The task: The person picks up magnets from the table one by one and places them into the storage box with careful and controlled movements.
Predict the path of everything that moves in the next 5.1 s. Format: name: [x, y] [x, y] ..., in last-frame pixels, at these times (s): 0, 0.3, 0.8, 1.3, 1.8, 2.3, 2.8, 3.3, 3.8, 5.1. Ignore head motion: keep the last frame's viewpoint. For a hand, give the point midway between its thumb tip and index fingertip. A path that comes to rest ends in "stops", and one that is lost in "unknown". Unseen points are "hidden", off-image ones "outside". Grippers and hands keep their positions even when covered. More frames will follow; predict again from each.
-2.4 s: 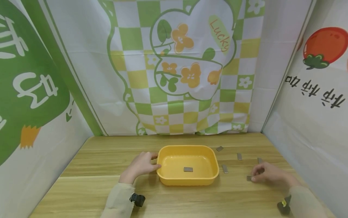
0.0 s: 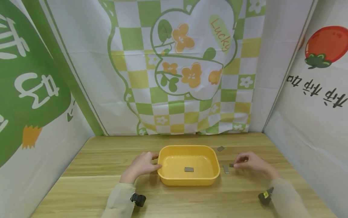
small gray rectangular magnet: [232, 165] [230, 164] [226, 161] [222, 158] [218, 155] [213, 154] [208, 153] [204, 152] [200, 152] [191, 151]
right hand: [228, 164] [226, 162] [223, 159] [219, 156] [215, 153] [210, 152] [204, 151] [201, 150] [197, 151] [187, 149]

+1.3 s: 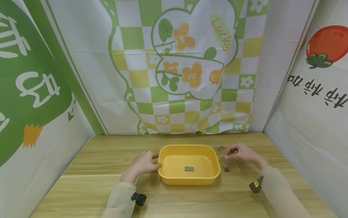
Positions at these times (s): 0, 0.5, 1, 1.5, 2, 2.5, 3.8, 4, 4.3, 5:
small gray rectangular magnet: [222, 157] [219, 154] [213, 153] [208, 152] [204, 152] [201, 152] [191, 151] [189, 152] [188, 153] [187, 155]
right hand: [220, 156] [215, 152] [210, 152] [205, 150] [201, 150] [197, 150] [188, 149] [186, 150] [185, 150] [184, 153]

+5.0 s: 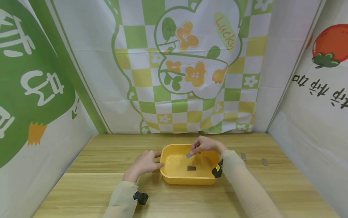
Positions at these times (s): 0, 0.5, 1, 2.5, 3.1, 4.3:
small gray rectangular magnet: [189, 155] [191, 159] [193, 163] [199, 176] stops
right hand: [186, 153] [188, 155] [190, 158] [197, 146] [204, 144] [219, 149]

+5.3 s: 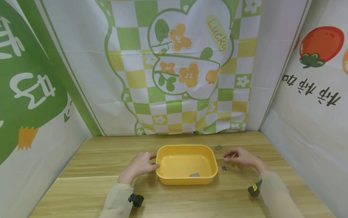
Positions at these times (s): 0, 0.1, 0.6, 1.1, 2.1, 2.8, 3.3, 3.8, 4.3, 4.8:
right hand: [219, 157] [220, 158] [220, 161] [219, 164] [218, 165] stops

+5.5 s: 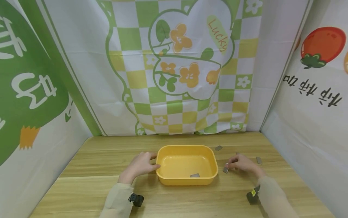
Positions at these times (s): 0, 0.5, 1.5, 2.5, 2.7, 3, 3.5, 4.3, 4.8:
small gray rectangular magnet: [226, 169] [225, 167] [223, 161] [221, 156] [220, 155] [219, 152] [214, 150] [209, 149] [205, 147]
right hand: [221, 165] [220, 162] [219, 158] [217, 154] [217, 152] [215, 150] [210, 147] [205, 146] [201, 144]

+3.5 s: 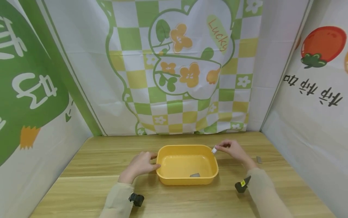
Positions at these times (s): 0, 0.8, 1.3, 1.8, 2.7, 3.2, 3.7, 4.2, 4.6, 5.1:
small gray rectangular magnet: [214, 150] [209, 149] [205, 147] [201, 144] [195, 144] [190, 145] [187, 147] [184, 152] [184, 155] [184, 160]
right hand: [211, 147] [205, 145] [201, 144] [198, 141] [191, 141] [186, 142] [183, 144] [180, 148] [180, 151] [181, 156]

